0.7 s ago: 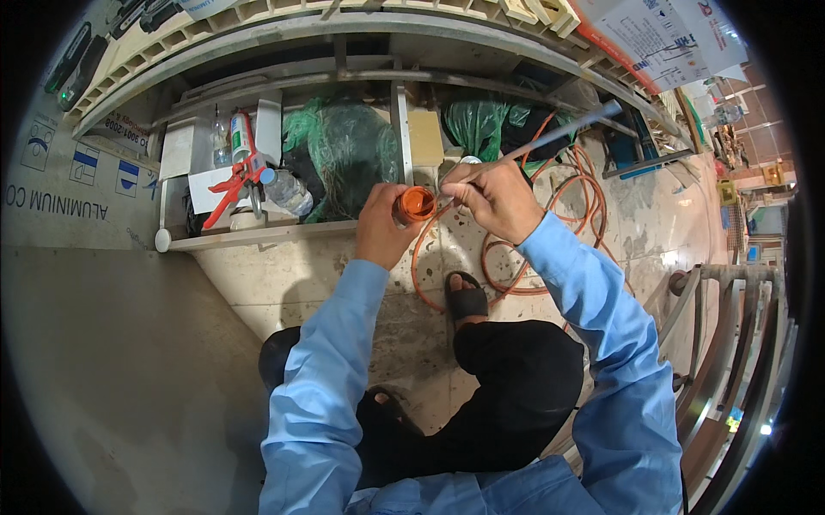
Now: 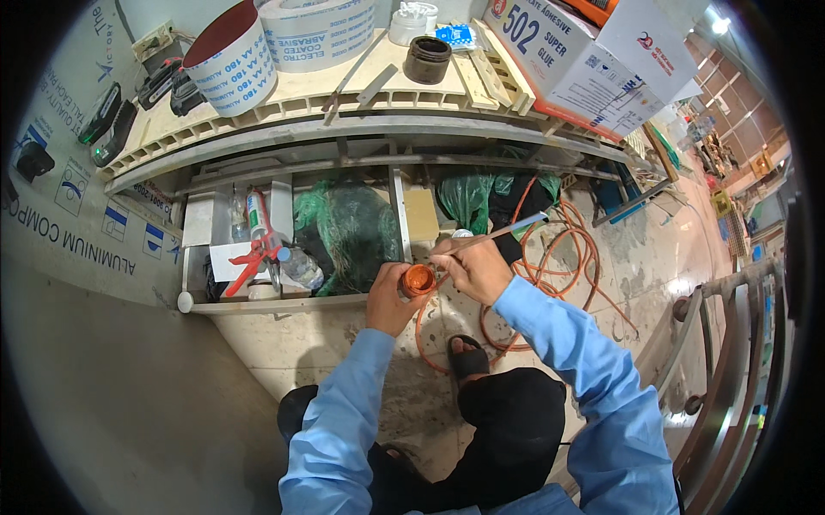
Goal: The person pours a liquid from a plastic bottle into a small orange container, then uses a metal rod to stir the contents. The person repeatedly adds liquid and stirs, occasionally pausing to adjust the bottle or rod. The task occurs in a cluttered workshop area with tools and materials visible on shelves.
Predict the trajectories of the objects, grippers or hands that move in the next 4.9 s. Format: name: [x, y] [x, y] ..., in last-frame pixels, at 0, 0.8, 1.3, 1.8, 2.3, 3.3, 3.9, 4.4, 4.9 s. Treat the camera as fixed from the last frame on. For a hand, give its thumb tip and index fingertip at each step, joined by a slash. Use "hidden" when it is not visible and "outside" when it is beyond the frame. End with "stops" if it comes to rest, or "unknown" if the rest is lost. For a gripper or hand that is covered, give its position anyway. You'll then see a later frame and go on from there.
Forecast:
small orange container: [416, 281] [415, 279] [415, 277] [419, 279] [418, 280] [410, 279] [380, 271] [369, 272] [367, 276]
long flat metal rod: [490, 236] [486, 218] [495, 238] [506, 222] [514, 246] [527, 291] [539, 255] [482, 309] [482, 300]
left hand: [423, 294]/[410, 269] [424, 293]/[410, 267] [420, 292]/[408, 266] [424, 293]/[411, 266] [424, 292]/[411, 267] [417, 292]/[403, 269] [390, 283]/[373, 263] [381, 285]/[364, 263] [378, 288]/[361, 268]
right hand: [435, 263]/[434, 264] [432, 265]/[433, 266] [437, 263]/[438, 259] [438, 261]/[440, 267] [444, 268]/[443, 266] [472, 291]/[461, 284] [521, 252]/[512, 251] [479, 304]/[474, 311] [518, 239]/[523, 239]

